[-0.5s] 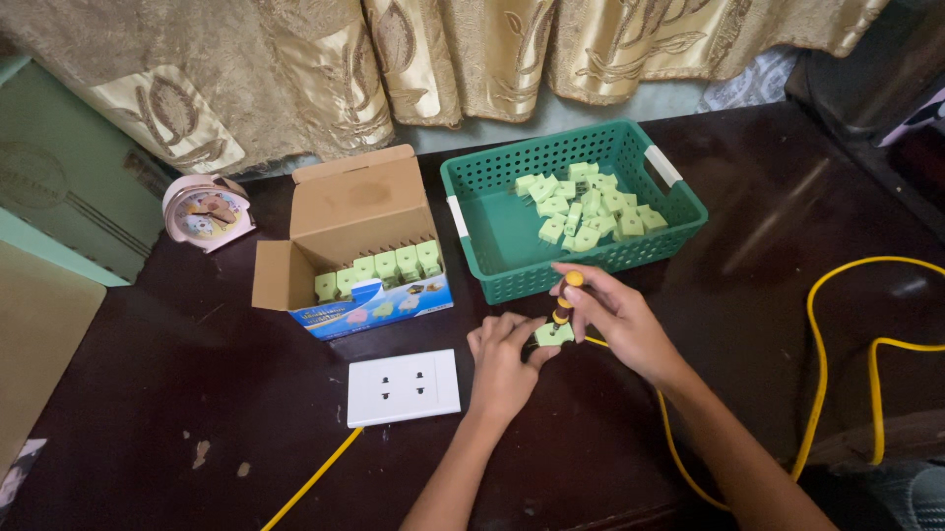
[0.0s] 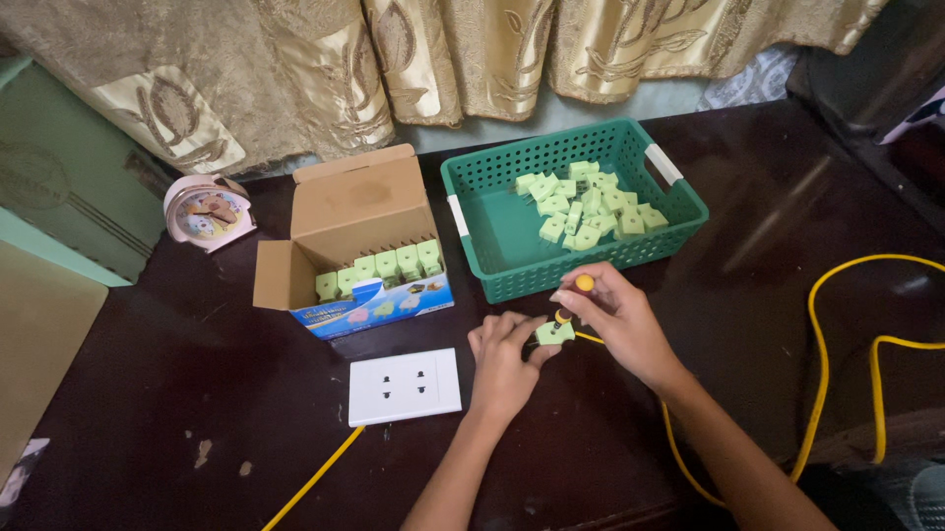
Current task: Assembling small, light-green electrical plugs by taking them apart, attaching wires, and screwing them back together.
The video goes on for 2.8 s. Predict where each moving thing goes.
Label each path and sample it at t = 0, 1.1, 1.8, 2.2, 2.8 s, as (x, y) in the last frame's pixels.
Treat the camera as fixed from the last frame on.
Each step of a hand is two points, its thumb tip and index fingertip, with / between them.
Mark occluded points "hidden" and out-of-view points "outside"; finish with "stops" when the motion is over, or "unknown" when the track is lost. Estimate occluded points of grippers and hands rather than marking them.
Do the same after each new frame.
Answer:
right hand: (562, 298)/(562, 280) (563, 296)/(563, 278) (570, 299)/(559, 261) (572, 289)/(582, 274) (570, 295)/(568, 273)

